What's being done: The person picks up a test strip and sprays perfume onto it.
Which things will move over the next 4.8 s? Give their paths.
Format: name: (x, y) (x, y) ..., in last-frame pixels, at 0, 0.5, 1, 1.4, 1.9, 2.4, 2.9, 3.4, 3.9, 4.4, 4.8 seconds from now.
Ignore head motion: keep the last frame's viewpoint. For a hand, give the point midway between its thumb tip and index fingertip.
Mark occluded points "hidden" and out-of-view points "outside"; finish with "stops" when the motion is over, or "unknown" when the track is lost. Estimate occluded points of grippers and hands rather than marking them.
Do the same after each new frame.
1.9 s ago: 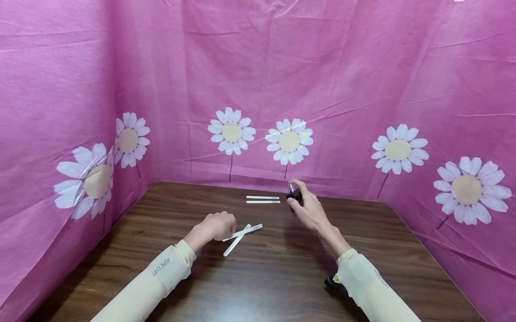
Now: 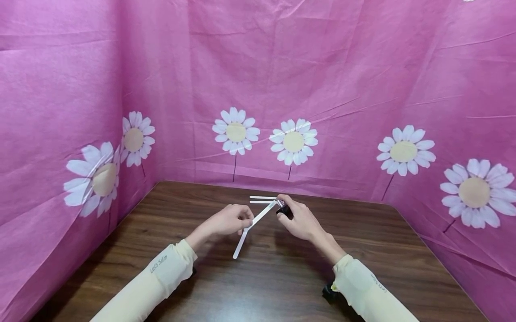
dark perfume spray bottle: (285, 210) (285, 210) (284, 210) (285, 210) (287, 208) (291, 206) (296, 203) (301, 200) (304, 199) stops
white paper test strip: (260, 216) (260, 216) (261, 218) (260, 218) (259, 218) (257, 213) (266, 212) (273, 204) (274, 203) (268, 207) (269, 206)
left hand: (257, 225) (257, 226) (257, 227) (257, 227) (255, 227) (253, 222) (262, 219) (268, 210) (268, 205) (262, 207) (261, 208)
right hand: (283, 208) (283, 208) (283, 209) (283, 208) (284, 207) (289, 202) (295, 200) (299, 197) (303, 194) stops

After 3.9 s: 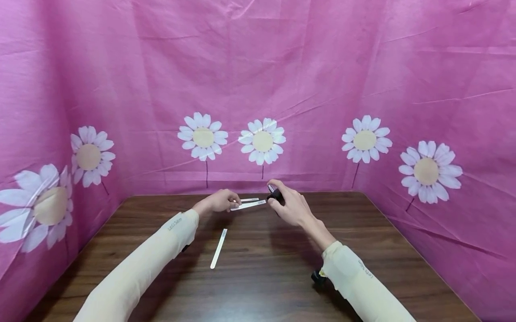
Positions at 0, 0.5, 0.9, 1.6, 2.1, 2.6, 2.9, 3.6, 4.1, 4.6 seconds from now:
left hand: (243, 208) (238, 211) stops

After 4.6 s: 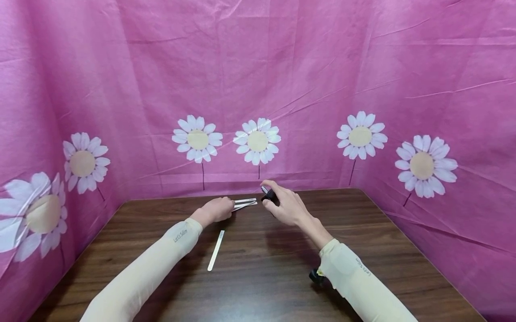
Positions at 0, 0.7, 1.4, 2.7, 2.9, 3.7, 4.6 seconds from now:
white paper test strip: (241, 207) (240, 205) (242, 206) (243, 212) (228, 219) stops
left hand: (232, 215) (232, 213) (233, 213) (229, 211) (225, 217) (216, 257) (213, 261)

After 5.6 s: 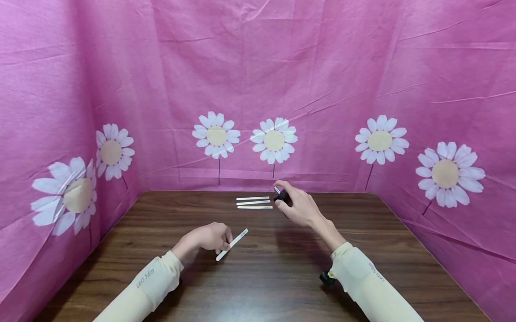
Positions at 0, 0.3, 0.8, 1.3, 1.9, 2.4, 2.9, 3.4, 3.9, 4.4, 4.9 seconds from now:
dark perfume spray bottle: (283, 196) (282, 198) (275, 201) (269, 209) (267, 212) (267, 212) (267, 212) (267, 212) (267, 212) (267, 212) (270, 208)
white paper test strip: (232, 244) (237, 239) (239, 220) (243, 221) stops
left hand: (232, 252) (236, 243) (241, 226) (245, 227) stops
right hand: (281, 194) (280, 196) (273, 200) (266, 208) (265, 211) (266, 209) (266, 209) (266, 210) (266, 211) (266, 209) (270, 206)

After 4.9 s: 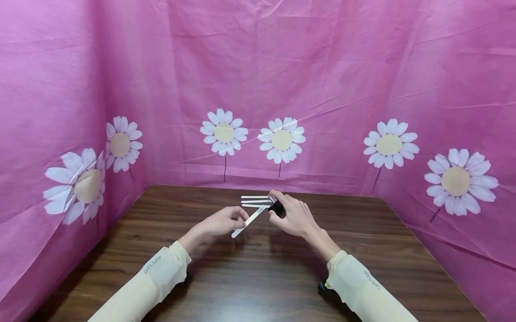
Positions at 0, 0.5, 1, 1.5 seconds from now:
dark perfume spray bottle: (277, 207) (282, 203) (285, 200) (288, 199)
white paper test strip: (249, 221) (252, 216) (258, 215) (261, 212)
left hand: (250, 227) (253, 219) (258, 217) (258, 214)
right hand: (276, 205) (281, 200) (285, 196) (288, 197)

